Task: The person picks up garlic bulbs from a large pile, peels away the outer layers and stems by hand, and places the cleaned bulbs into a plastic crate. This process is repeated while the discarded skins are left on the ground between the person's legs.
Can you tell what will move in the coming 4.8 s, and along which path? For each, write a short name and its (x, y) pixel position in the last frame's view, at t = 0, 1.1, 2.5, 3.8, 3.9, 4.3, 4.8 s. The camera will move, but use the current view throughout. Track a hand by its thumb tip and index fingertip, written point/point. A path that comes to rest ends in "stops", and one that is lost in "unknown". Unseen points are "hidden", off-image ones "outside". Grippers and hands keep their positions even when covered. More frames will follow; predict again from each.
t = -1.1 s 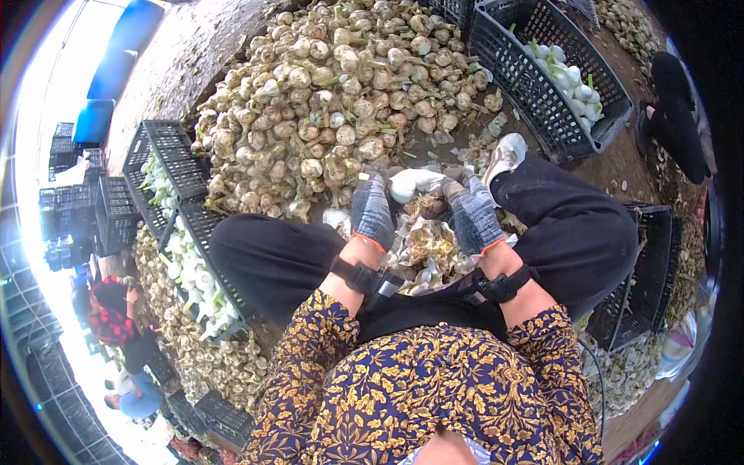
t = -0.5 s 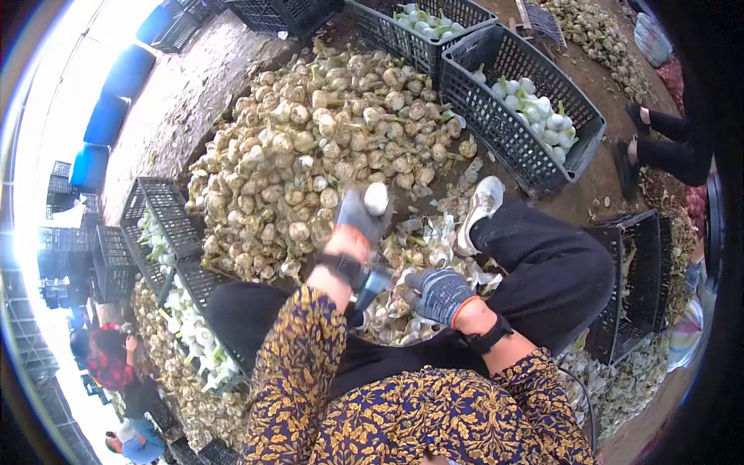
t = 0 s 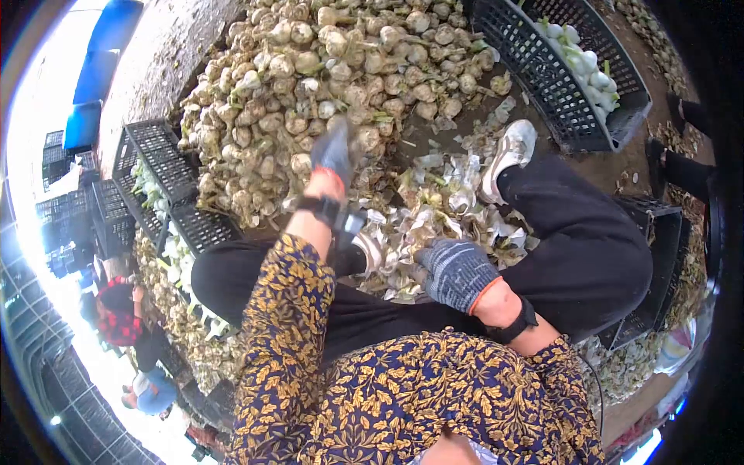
garlic bulb with green stem: hidden (398, 180) (416, 212) (416, 210) (419, 209) (425, 208) (384, 196)
left hand: (341, 119)/(354, 128) (391, 159)/(388, 156) (408, 201)/(409, 181) (422, 202)/(426, 188) (414, 200)/(419, 188) (412, 205)/(427, 192) (357, 179)/(380, 172)
right hand: (421, 273)/(422, 257) (425, 214)/(431, 195) (433, 208)/(428, 201) (446, 196)/(444, 186) (446, 197)/(444, 186) (451, 198)/(450, 191) (451, 201)/(454, 189)

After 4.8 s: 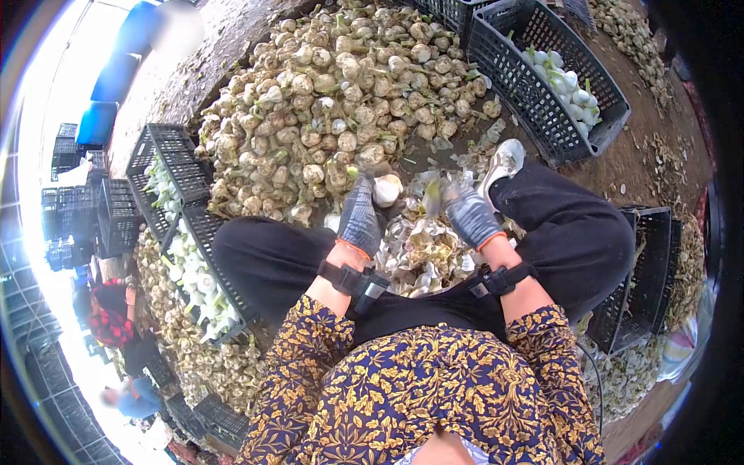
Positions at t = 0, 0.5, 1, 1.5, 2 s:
garlic bulb with green stem: (387, 189) (400, 209) (400, 209) (395, 200) (397, 199)
left hand: (364, 173)/(384, 169) (404, 190)/(415, 189) (391, 181)/(403, 186) (377, 178)/(390, 174) (377, 173)/(387, 173)
right hand: (445, 200)/(448, 190) (412, 203)/(412, 216) (428, 208)/(432, 201) (435, 195)/(435, 183) (428, 196)/(428, 192)

